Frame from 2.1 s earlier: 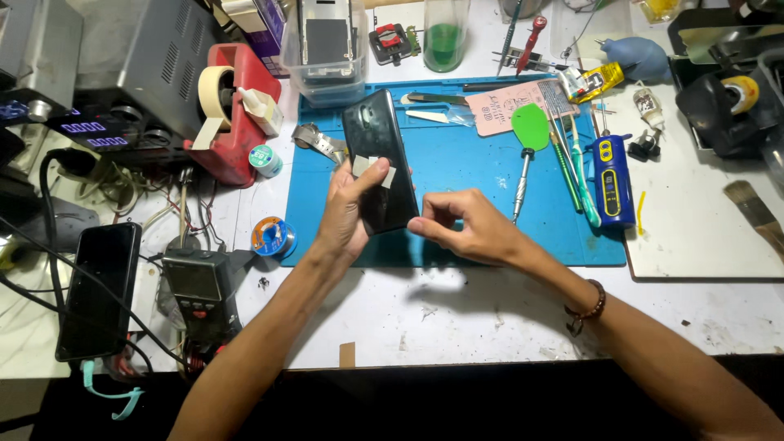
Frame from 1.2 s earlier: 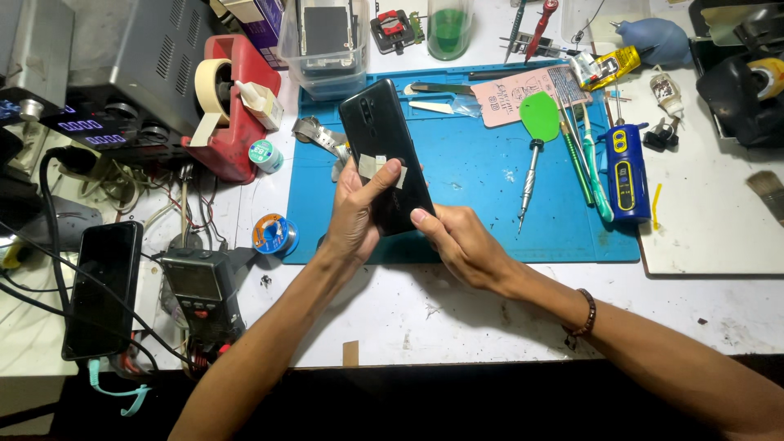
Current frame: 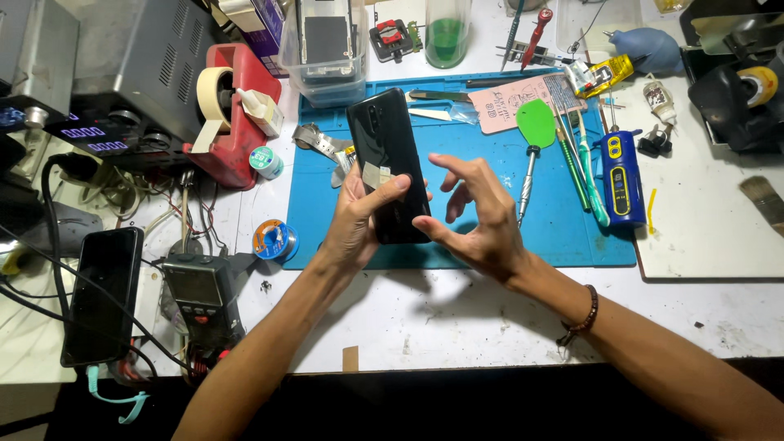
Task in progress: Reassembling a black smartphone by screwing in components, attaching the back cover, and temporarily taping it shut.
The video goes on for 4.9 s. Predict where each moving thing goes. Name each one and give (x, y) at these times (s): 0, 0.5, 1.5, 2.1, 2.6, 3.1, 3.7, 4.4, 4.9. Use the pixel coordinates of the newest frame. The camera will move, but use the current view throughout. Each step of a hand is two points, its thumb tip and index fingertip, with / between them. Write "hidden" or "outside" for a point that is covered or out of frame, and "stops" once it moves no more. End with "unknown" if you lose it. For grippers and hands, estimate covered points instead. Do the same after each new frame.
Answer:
black smartphone with masking tape label: (390, 165) (399, 174) (402, 178) (407, 185) (409, 189) (408, 185) (404, 179) (408, 182) (412, 186)
left hand: (412, 183)/(398, 151) (419, 190)/(407, 159) (409, 195)/(410, 164) (412, 207)/(420, 168) (412, 209)/(417, 166) (417, 202)/(418, 172) (432, 195)/(411, 165) (437, 204)/(415, 183) (424, 202)/(416, 174)
right hand: (417, 220)/(437, 162) (540, 120)/(545, 112) (736, 127)/outside (762, 104)/(768, 108) (773, 125)/(767, 137) (631, 192)/(638, 181) (454, 245)/(473, 200) (447, 236)/(472, 203) (402, 268)/(435, 253)

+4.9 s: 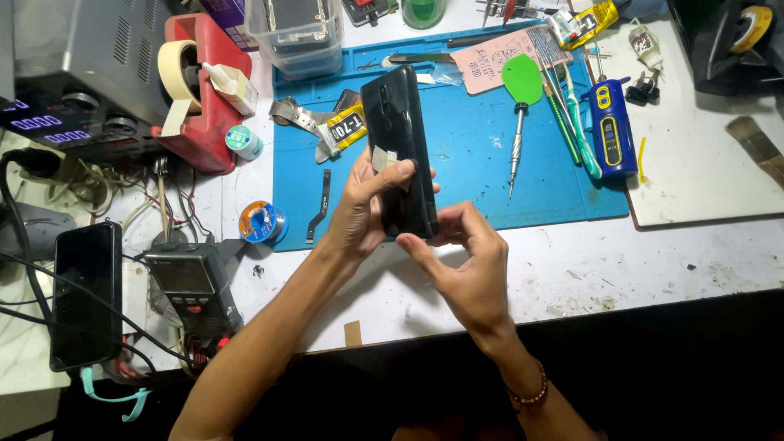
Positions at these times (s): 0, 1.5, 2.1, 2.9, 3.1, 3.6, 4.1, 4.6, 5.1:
black smartphone with masking tape label: (399, 152) (404, 162) (481, 165) (410, 234) (417, 243) (423, 249) (418, 240) (418, 236) (429, 236)
small black tape dispenser with yellow roll: (734, 49) (734, 49) (734, 49) (734, 49) (734, 49) (734, 49) (733, 40) (701, 133) (687, 146)
left hand: (414, 168)/(402, 140) (418, 182)/(412, 146) (411, 164)/(423, 132) (419, 190)/(401, 177) (439, 210)/(420, 192) (448, 223)/(434, 205) (437, 201)/(419, 184) (437, 197)/(419, 182) (444, 199)/(425, 187)
right hand: (396, 239)/(428, 221) (453, 220)/(434, 229) (519, 191)/(531, 183) (402, 296)/(423, 288) (439, 259)/(446, 243) (469, 198)/(464, 206) (731, 54)/(771, 52) (709, 145)/(742, 146) (693, 158)/(696, 162)

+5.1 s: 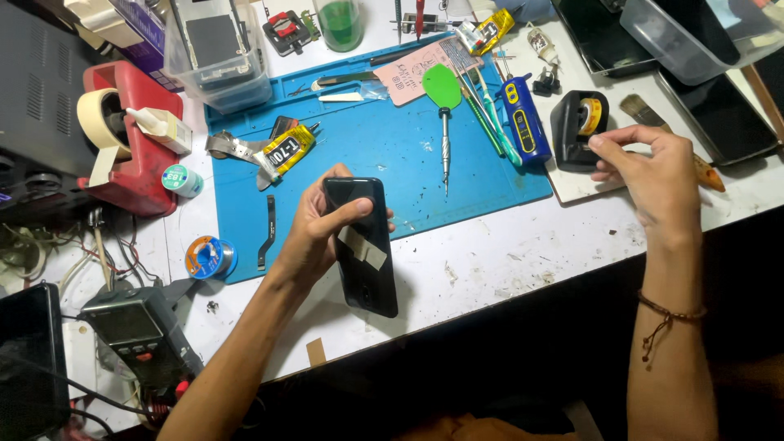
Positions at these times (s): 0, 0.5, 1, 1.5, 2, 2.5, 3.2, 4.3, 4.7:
black smartphone with masking tape label: (363, 245) (363, 248) (363, 240) (361, 234) (360, 234) (360, 235) (362, 236) (362, 236) (369, 206)
left hand: (369, 208)/(353, 200) (364, 203)/(348, 199) (374, 198)/(354, 195) (378, 195)/(356, 196) (378, 199)/(356, 198) (377, 201)/(357, 200) (383, 204)/(361, 204) (356, 190)/(348, 186) (374, 194)/(365, 169)
right hand: (589, 139)/(593, 142) (586, 161)/(591, 165) (466, 202)/(467, 192) (394, 200)/(402, 157) (399, 197)/(408, 165) (400, 198)/(414, 173) (390, 197)/(417, 172) (389, 211)/(373, 197) (387, 241)/(394, 233)

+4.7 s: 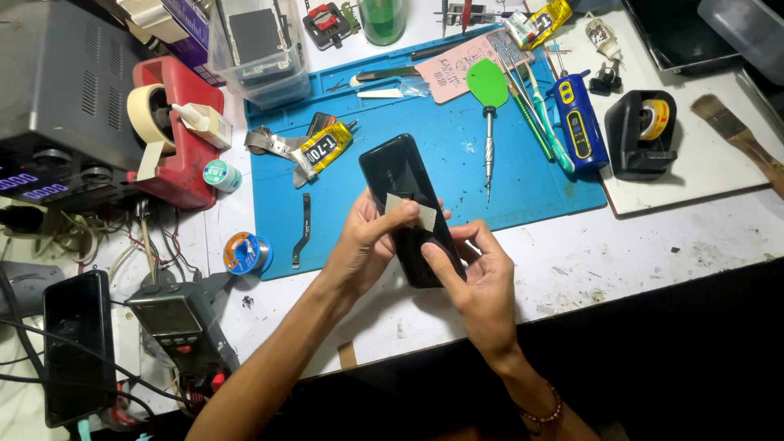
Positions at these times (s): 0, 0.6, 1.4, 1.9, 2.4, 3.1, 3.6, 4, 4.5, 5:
black smartphone with masking tape label: (412, 211) (406, 224) (407, 222) (410, 222) (415, 228) (413, 220) stops
left hand: (419, 200)/(409, 171) (414, 218)/(411, 177) (414, 219)/(411, 177) (420, 222)/(411, 177) (432, 229)/(423, 181) (439, 227)/(420, 180) (434, 221)/(415, 177) (436, 221)/(415, 178) (438, 224)/(418, 182) (440, 227)/(419, 185)
right hand: (428, 248)/(436, 239) (671, 146)/(671, 144) (656, 165)/(664, 167) (626, 185)/(639, 179) (450, 236)/(463, 197) (440, 229)/(465, 193) (458, 222)/(455, 214) (452, 230)/(459, 188) (451, 230)/(463, 184) (452, 230)/(466, 185)

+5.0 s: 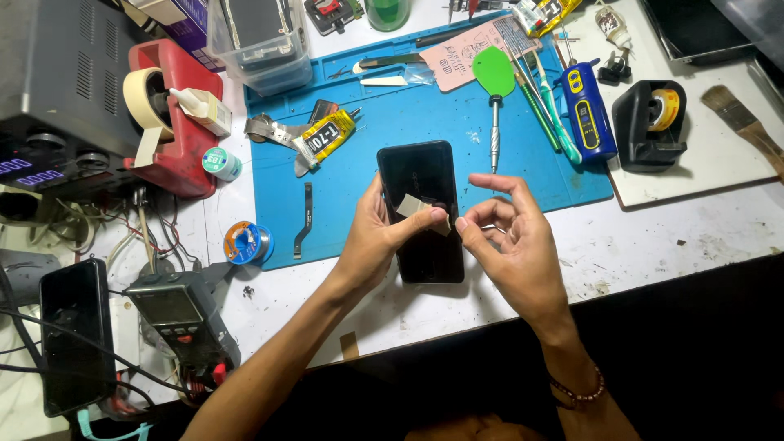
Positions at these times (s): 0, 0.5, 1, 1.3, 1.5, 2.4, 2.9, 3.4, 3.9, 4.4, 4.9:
black smartphone with masking tape label: (421, 211) (423, 213) (420, 213) (422, 219) (428, 210) (404, 185) stops
left hand: (447, 218)/(426, 175) (444, 217)/(424, 175) (437, 218)/(418, 174) (436, 217)/(422, 176) (432, 192)/(428, 170) (389, 175)/(392, 138) (399, 185)/(396, 144) (425, 201)/(387, 144) (427, 204)/(376, 140) (428, 206)/(374, 138) (431, 211)/(377, 140)
right hand: (460, 221)/(474, 175) (451, 226)/(457, 200) (456, 209)/(452, 220) (462, 216)/(452, 220) (516, 207)/(505, 194) (663, 134)/(672, 138) (665, 155)/(672, 161) (576, 214)/(580, 205) (459, 248)/(469, 198) (464, 242)/(470, 202) (451, 235)/(469, 205)

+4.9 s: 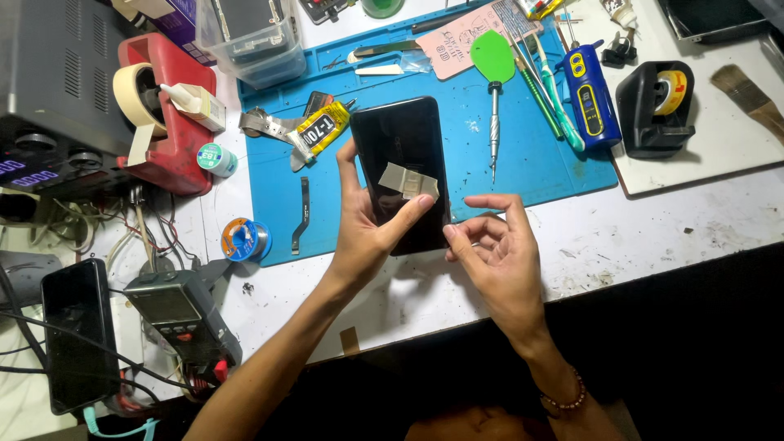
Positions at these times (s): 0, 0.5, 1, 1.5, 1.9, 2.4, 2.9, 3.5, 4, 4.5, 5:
black smartphone with masking tape label: (401, 175) (394, 171) (382, 175) (399, 157) (441, 266) (401, 238) (379, 218) (375, 205) (372, 211) stops
left hand: (427, 206)/(371, 134) (424, 201)/(365, 130) (406, 192)/(345, 120) (367, 176)/(332, 110) (438, 233)/(457, 206) (407, 209)/(417, 166) (367, 186)/(380, 148) (356, 176)/(368, 145) (366, 180)/(365, 149) (377, 184)/(367, 157) (384, 189)/(370, 160)
right hand: (449, 230)/(467, 198) (428, 233)/(434, 224) (437, 210)/(440, 226) (442, 219)/(448, 196) (457, 181)/(467, 121) (695, 137)/(697, 133) (674, 121)/(682, 119) (686, 154)/(700, 147) (435, 225)/(429, 209) (425, 229)/(427, 162) (419, 223)/(429, 164)

